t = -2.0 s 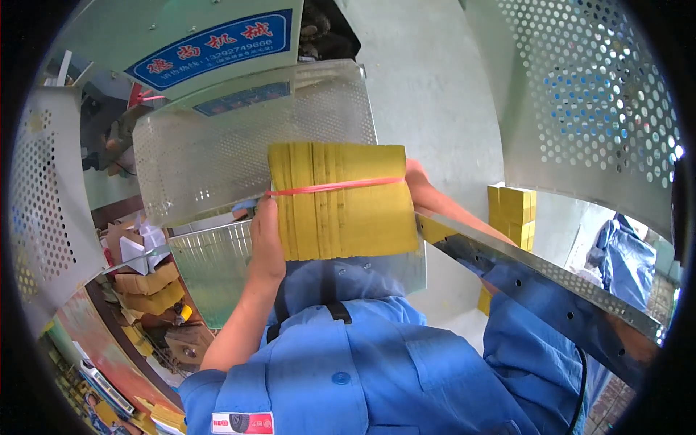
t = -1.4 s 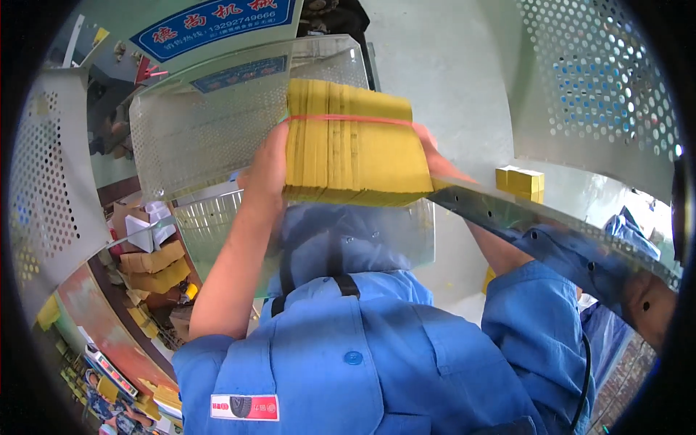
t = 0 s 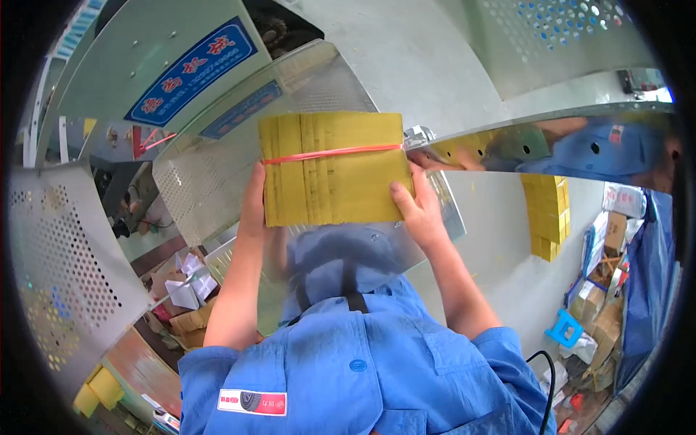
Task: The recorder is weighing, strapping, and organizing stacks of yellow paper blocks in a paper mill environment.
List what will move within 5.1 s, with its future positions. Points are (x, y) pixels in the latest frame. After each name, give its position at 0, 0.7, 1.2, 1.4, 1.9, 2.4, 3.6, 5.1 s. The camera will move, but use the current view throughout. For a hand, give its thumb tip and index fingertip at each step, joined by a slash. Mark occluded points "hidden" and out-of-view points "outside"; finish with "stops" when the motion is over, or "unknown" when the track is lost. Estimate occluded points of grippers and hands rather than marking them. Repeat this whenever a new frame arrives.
yellow paper bundle with red strap: (335, 169) (331, 144) (356, 100) (364, 93) (355, 83) (328, 250) (331, 239) (335, 260)
left hand: (261, 164)/(283, 153) (273, 118)/(283, 111) (338, 49)/(343, 66) (356, 42)/(357, 58) (306, 42)/(311, 39) (287, 287)/(277, 256) (266, 268)/(279, 241) (239, 273)/(261, 245)
right hand: (394, 183)/(404, 157) (399, 172)/(396, 156) (402, 128)/(388, 119) (411, 108)/(395, 98) (411, 123)/(400, 107) (389, 242)/(382, 210) (399, 207)/(381, 190) (419, 251)/(414, 234)

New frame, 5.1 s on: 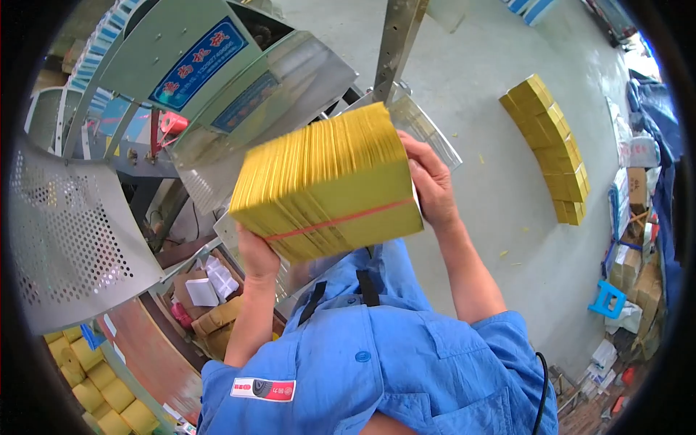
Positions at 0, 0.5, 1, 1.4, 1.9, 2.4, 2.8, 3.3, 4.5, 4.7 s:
yellow paper bundle with red strap: (326, 185) (334, 177) (387, 196) (519, 279) (594, 279) (616, 252) (607, 231) (587, 209) stops
left hand: (239, 214)/(261, 191) (252, 210)/(257, 184) (308, 212)/(312, 195) (515, 242)/(506, 230) (602, 252)/(588, 246) (617, 236)/(609, 233) (606, 224)/(600, 217) (584, 201)/(578, 196) (603, 211)/(597, 199) (606, 224)/(599, 216)
right hand: (406, 164)/(394, 145) (411, 149)/(402, 129) (451, 202)/(443, 183) (521, 296)/(513, 283) (585, 305)/(578, 296) (611, 273)/(604, 268) (604, 247)/(598, 245) (588, 222)/(582, 221) (611, 213)/(608, 206) (619, 217)/(615, 209)

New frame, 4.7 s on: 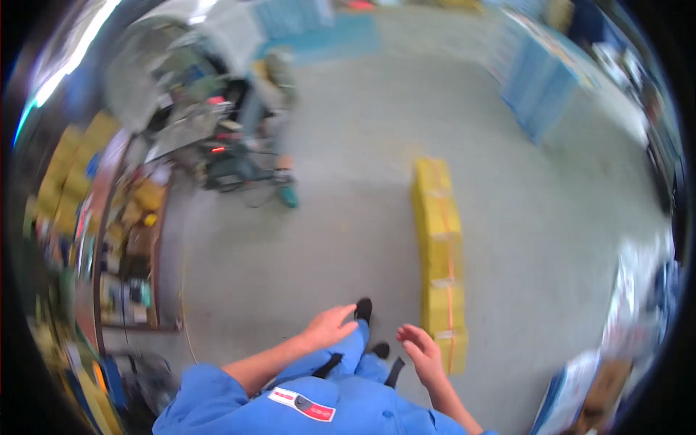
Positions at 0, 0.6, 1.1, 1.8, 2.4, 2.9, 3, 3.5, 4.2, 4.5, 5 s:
left hand: (354, 327)/(351, 307) (202, 310)/(198, 304) (163, 247)/(165, 243) (187, 154)/(186, 138) (197, 167)/(198, 148) (200, 160)/(201, 143) (196, 162)/(197, 149) (153, 237)/(153, 236) (70, 209)/(71, 198) (63, 214)/(64, 206) (51, 240)/(49, 233)
right hand: (402, 344)/(402, 327) (217, 283)/(213, 282) (164, 225)/(163, 225) (221, 141)/(220, 141) (262, 166)/(266, 160) (273, 191)/(275, 193) (278, 206)/(279, 210) (223, 202)/(228, 204) (111, 244)/(113, 249) (87, 250)/(89, 254) (85, 270)/(87, 276)

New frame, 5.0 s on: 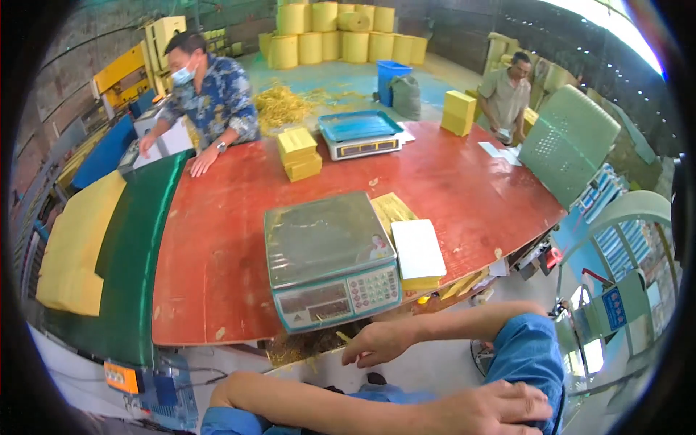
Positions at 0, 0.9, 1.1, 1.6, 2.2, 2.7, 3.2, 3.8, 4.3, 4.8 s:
left hand: outside (245, 344)/(254, 340) (197, 367)/(202, 359) (138, 396)/(125, 386) (143, 394)/(128, 382) (144, 395)/(139, 392) (144, 388)/(136, 377) (138, 385)/(133, 376) (125, 385)/(126, 383) (125, 384)/(123, 379)
right hand: (360, 365)/(344, 363) (267, 340)/(266, 344) (218, 356)/(213, 359) (143, 374)/(131, 369) (139, 384)/(130, 377) (140, 387)/(135, 379) (139, 385)/(135, 376) stops

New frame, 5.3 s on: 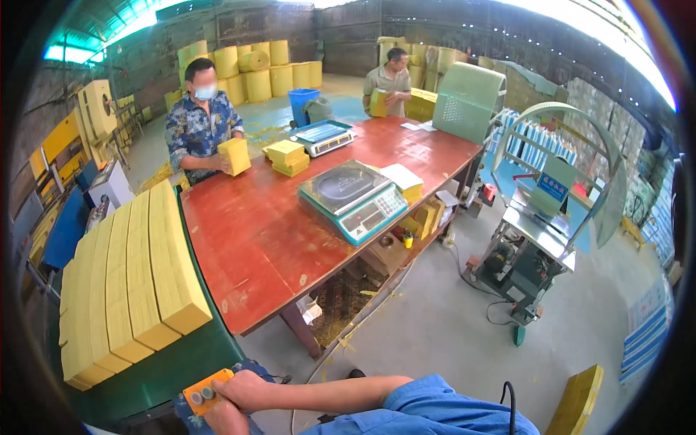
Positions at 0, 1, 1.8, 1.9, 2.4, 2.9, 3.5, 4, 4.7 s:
yellow paper block: (185, 307) (185, 307) (185, 307) (185, 307) (185, 307) (185, 307) (185, 307) (308, 195) (323, 217)
left hand: (228, 390)/(223, 388) (242, 400)/(228, 388) (239, 398)/(222, 383) (240, 398)/(222, 384) (240, 399)/(223, 383) (235, 399)/(220, 388) (277, 273)/(272, 252) (303, 224)/(291, 215) (328, 241)/(316, 229)
right hand: (230, 397)/(224, 388) (238, 396)/(229, 383) (236, 395)/(228, 382) (237, 395)/(229, 382) (238, 394)/(232, 383) (236, 399)/(227, 386) (297, 285)/(291, 260) (318, 238)/(318, 220) (348, 255)/(343, 241)

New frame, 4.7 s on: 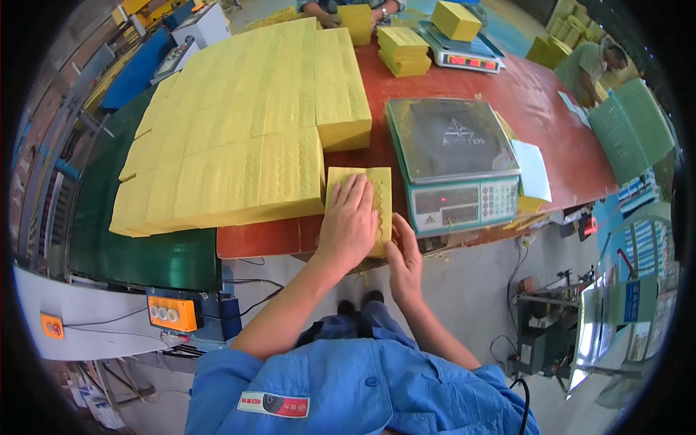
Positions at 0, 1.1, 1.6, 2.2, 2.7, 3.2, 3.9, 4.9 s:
yellow paper block: (359, 209) (442, 164) (454, 125) (459, 121) (473, 120) (466, 119) (471, 122) (471, 122)
yellow paper block: (344, 117) (344, 117) (344, 117) (344, 117) (344, 117) (346, 117) (344, 122) (361, 240)
left hand: (375, 211)/(368, 183) (415, 168)/(419, 147) (453, 119)/(456, 112) (451, 129)/(442, 123) (431, 137)/(434, 123) (346, 117)/(341, 108) (358, 102)/(345, 92) (380, 227)/(370, 199)
right hand: (391, 243)/(398, 216) (510, 195)/(510, 171) (497, 110)/(492, 89) (497, 99)/(486, 86) (496, 108)/(486, 93) (476, 114)/(465, 97) (367, 199)/(362, 177) (400, 258)/(387, 258)

